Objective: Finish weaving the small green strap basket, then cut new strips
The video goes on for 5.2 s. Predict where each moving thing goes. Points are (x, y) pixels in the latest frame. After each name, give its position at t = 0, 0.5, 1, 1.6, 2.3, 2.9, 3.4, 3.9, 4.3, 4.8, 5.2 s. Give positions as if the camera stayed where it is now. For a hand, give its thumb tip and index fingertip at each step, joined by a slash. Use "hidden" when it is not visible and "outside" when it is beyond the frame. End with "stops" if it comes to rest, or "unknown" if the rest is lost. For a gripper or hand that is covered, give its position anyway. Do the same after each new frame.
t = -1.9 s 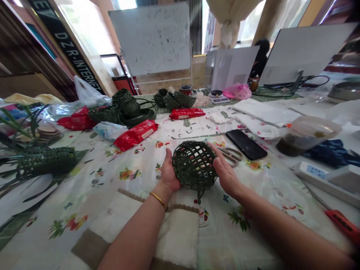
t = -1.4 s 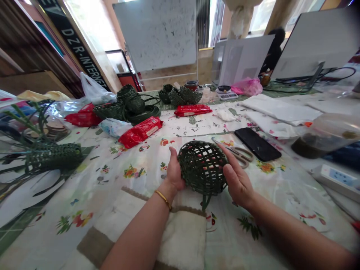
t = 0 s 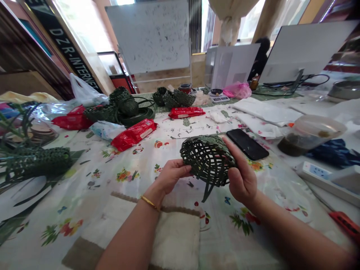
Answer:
small green woven basket: (208, 160) (209, 156) (209, 156) (210, 152) (207, 154) (205, 173) (180, 166) (179, 171) (180, 174) (177, 176) (175, 184)
left hand: (195, 167)/(197, 165) (194, 172)/(197, 162) (193, 162)/(196, 162) (196, 165)/(198, 157) (196, 163)/(195, 159) (178, 159)/(185, 147) (168, 160)/(168, 154) (166, 160)/(163, 149) (167, 159)/(170, 150) (165, 161)/(169, 153) (168, 164)/(170, 155)
right hand: (229, 169)/(228, 144) (227, 155)/(230, 135) (219, 166)/(228, 139) (218, 161)/(229, 138) (214, 169)/(226, 139) (218, 155)/(207, 153) (206, 175)/(199, 166) (194, 176)/(205, 194) (194, 179)/(201, 183) (195, 177)/(203, 185) (193, 183)/(194, 178)

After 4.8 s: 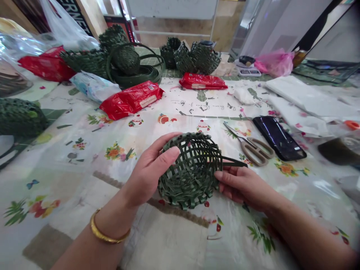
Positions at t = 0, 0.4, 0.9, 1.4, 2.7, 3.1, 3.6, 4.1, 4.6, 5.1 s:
small green woven basket: (190, 171) (186, 181) (175, 185) (171, 193) (185, 211) (186, 209) (187, 206) (187, 209) (188, 212) (185, 209)
left hand: (179, 148)/(183, 136) (184, 156)/(184, 139) (170, 141)/(175, 151) (170, 143)/(173, 147) (196, 176)/(196, 151) (197, 172)/(197, 151) (199, 170)/(198, 151) (198, 176)/(198, 154) (196, 178)/(198, 155) (191, 180)/(198, 155)
right hand: (213, 174)/(221, 185) (210, 181)/(209, 173) (220, 169)/(212, 166) (219, 180)/(215, 176) (213, 184)/(217, 180) (212, 181)/(222, 180) (211, 183)/(218, 181) (214, 186)/(220, 181) (213, 184)/(222, 181) (212, 181)/(223, 180)

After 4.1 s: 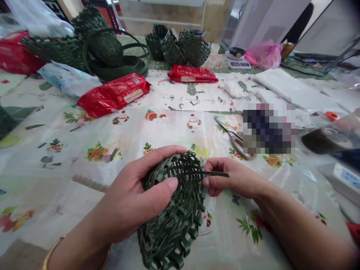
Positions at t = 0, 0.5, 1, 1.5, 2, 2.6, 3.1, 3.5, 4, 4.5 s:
small green woven basket: (173, 210) (174, 212) (171, 210) (174, 214) (174, 218) (171, 214) (169, 213) (169, 216) (172, 221) (168, 212)
left hand: (181, 177)/(184, 151) (181, 178)/(184, 153) (174, 181)/(184, 152) (177, 191)/(189, 156) (180, 190)/(190, 156) (175, 191)/(191, 157) (169, 195)/(190, 161) (172, 197)/(192, 161) (171, 200)/(197, 165) (162, 196)/(187, 159)
right hand: (202, 183)/(210, 177) (202, 181)/(211, 177) (200, 178)/(212, 175) (202, 183)/(207, 187) (202, 183)/(207, 183) (199, 187)/(209, 195) (200, 193)/(210, 193) (201, 194)/(211, 199) (195, 194)/(208, 196) (201, 196)/(214, 203)

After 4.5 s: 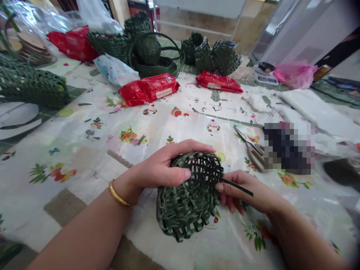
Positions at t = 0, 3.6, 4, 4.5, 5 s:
small green woven basket: (189, 196) (209, 144) (189, 129) (200, 161) (211, 150)
left hand: (194, 178)/(217, 153) (194, 135)/(194, 123) (174, 128)/(181, 125) (191, 141)/(200, 149) (206, 180)/(199, 121)

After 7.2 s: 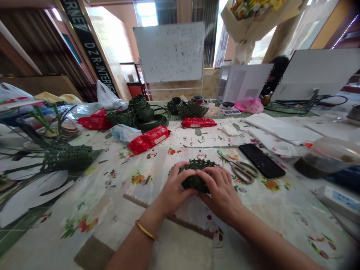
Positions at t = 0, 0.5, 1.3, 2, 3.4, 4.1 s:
small green woven basket: (197, 175) (196, 178) (197, 184) (198, 188) (195, 169) (196, 166)
left hand: (197, 191)/(197, 178) (170, 160)/(170, 158) (187, 169)/(187, 164) (183, 168)/(183, 160) (175, 162)/(177, 160) (192, 184)/(200, 186)
right hand: (202, 189)/(197, 176) (217, 171)/(219, 164) (211, 186)/(209, 166) (210, 181)/(208, 165) (214, 176)/(209, 162) (223, 167)/(222, 162)

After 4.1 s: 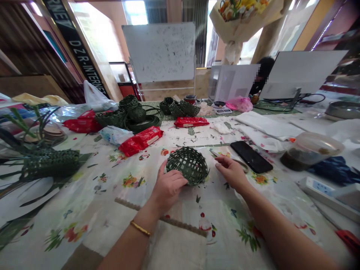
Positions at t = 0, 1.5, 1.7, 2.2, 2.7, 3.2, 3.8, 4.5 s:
small green woven basket: (188, 165) (184, 167) (180, 170) (177, 171) (181, 177) (181, 179) (167, 190) (162, 186)
scissors with gray-brown handles: (233, 160) (224, 160) (228, 165) (210, 165) (198, 185) (200, 189) (212, 195) (218, 199)
left hand: (184, 183)/(192, 184) (175, 172)/(175, 165) (167, 167)/(165, 159) (169, 168)/(165, 160) (177, 174)/(176, 168) (178, 174)/(178, 169) (163, 174)/(168, 174) (169, 179)/(175, 180)
right hand: (215, 165)/(214, 160) (225, 163)/(225, 160) (234, 171)/(235, 170) (207, 178)/(207, 170) (198, 197)/(205, 191) (195, 197)/(206, 200) (213, 211)/(216, 207) (223, 221)/(223, 215)

